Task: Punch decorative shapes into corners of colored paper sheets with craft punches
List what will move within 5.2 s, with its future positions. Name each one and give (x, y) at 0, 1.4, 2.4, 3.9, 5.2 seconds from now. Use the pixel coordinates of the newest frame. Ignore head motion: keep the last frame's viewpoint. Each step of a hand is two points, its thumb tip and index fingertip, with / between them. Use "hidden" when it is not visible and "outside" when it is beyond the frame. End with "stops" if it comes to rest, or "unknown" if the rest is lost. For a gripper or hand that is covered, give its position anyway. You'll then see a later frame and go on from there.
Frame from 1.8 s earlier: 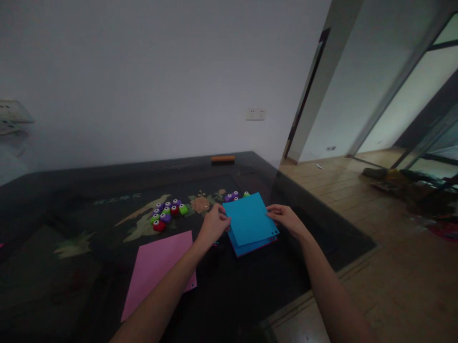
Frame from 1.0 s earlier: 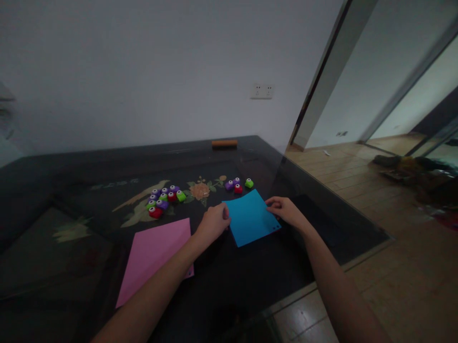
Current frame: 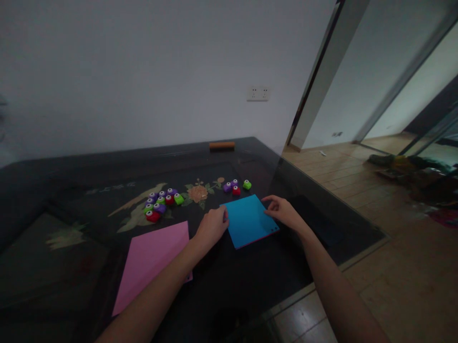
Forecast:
light pink paper sheet: (154, 261) (154, 261) (153, 261) (150, 234) (68, 210)
left hand: (226, 221)/(227, 220) (138, 238)/(144, 232) (150, 248)/(151, 230) (142, 237)/(149, 234) (111, 225)/(114, 229)
right hand: (266, 213)/(262, 202) (183, 216)/(182, 213) (174, 245)/(178, 221) (174, 222)/(174, 221) (157, 224)/(159, 223)

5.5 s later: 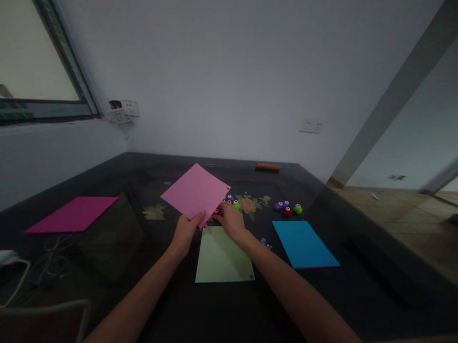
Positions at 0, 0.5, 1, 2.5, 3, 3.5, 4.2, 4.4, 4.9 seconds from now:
light pink paper sheet: (196, 193) (193, 193) (197, 195) (230, 215) stops
red craft punch: (218, 214) (217, 212) (226, 209) (275, 231) stops
left hand: (206, 212)/(204, 220) (205, 211)/(203, 218) (210, 212)/(209, 218) (244, 239)/(242, 255) (244, 238)/(241, 254) (245, 239)/(242, 255) (246, 242)/(243, 258) stops
right hand: (215, 216)/(218, 209) (214, 218)/(217, 211) (222, 213)/(223, 208) (277, 237)/(268, 227) (277, 239)/(268, 225) (275, 232)/(270, 225) (276, 231)/(272, 225) stops

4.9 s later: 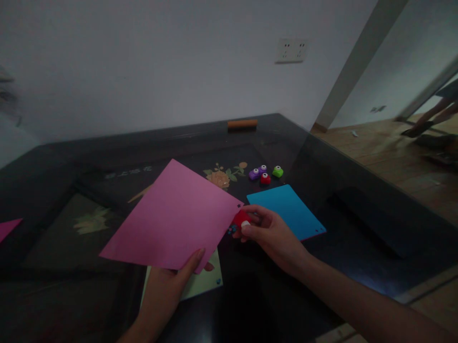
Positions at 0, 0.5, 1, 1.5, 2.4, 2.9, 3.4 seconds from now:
light pink paper sheet: (174, 216) (176, 223) (175, 228) (174, 230) (171, 233) stops
left hand: (202, 248)/(204, 264) (206, 253)/(207, 266) (204, 259)/(205, 265) (202, 260)/(203, 271) (200, 269)/(205, 265) (197, 272)/(203, 265) (196, 271)/(199, 264)

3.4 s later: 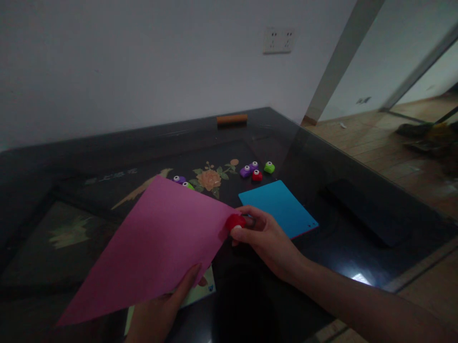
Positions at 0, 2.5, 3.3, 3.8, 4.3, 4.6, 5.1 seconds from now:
light pink paper sheet: (157, 243) (153, 244) (154, 245) (163, 251) (177, 262) (195, 261) (195, 265)
red craft punch: (235, 224) (235, 225) (236, 225) (238, 222) (237, 228) (238, 230) (238, 235)
left hand: (187, 280)/(191, 271) (172, 284)/(193, 273) (174, 282)/(192, 268) unknown
right hand: (230, 235)/(231, 217) (230, 234)/(230, 217) (230, 234)/(230, 218) (232, 228)/(229, 213) (230, 239)/(226, 226) (229, 246)/(224, 229) (232, 248)/(223, 229)

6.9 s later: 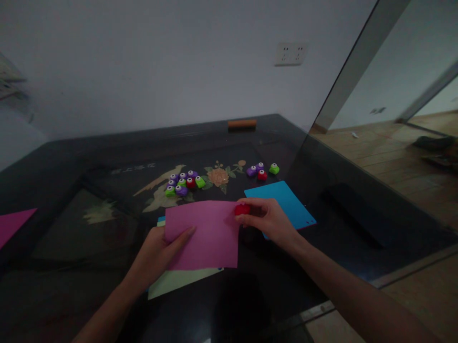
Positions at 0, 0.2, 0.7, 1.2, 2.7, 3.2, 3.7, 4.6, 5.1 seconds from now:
light pink paper sheet: (203, 234) (203, 235) (201, 235) (201, 236) (199, 236) (186, 260) (219, 278) (208, 279) (208, 276)
red craft punch: (242, 211) (241, 211) (241, 211) (241, 211) (243, 211) (254, 248) (256, 294) (237, 303) (239, 301)
left hand: (196, 228)/(190, 242) (196, 229)/(192, 240) (193, 229)/(193, 233) (192, 229)/(193, 232) (192, 233)/(190, 237) unknown
right hand: (234, 219)/(231, 211) (234, 218)/(231, 209) (234, 220)/(232, 207) (234, 221)/(233, 207) (235, 222)/(232, 208) (262, 253)/(244, 241) (244, 339)/(224, 339) (225, 328)/(222, 325) (230, 314)/(224, 313)

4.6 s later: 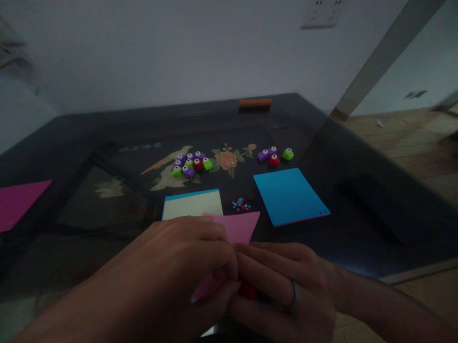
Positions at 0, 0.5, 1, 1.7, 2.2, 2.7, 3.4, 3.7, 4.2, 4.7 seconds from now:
light pink paper sheet: (216, 262) (217, 259) (212, 273) (221, 288) (222, 297) (213, 222) (207, 207) (207, 209) (203, 209) (199, 198)
red craft punch: (246, 289) (250, 288) (251, 289) (253, 303) (264, 256) (261, 191) (261, 182) (262, 180) (270, 172) (297, 153)
left hand: (223, 276)/(227, 293) (219, 268)/(228, 289) (229, 212)/(226, 218) (237, 198)/(235, 199) (229, 203)/(231, 209) (183, 241)/(198, 226) (193, 207)/(195, 202) (193, 206)/(194, 203) (184, 198)/(189, 194) (176, 196)/(184, 186)
right hand: (234, 313)/(230, 308) (239, 300)/(233, 297) (252, 319)/(232, 310) (261, 330)/(235, 305) (276, 273)/(249, 267) (254, 198)/(252, 183) (260, 178)/(254, 178) (260, 180)/(255, 174) (274, 168)/(266, 163) (291, 155)/(295, 151)

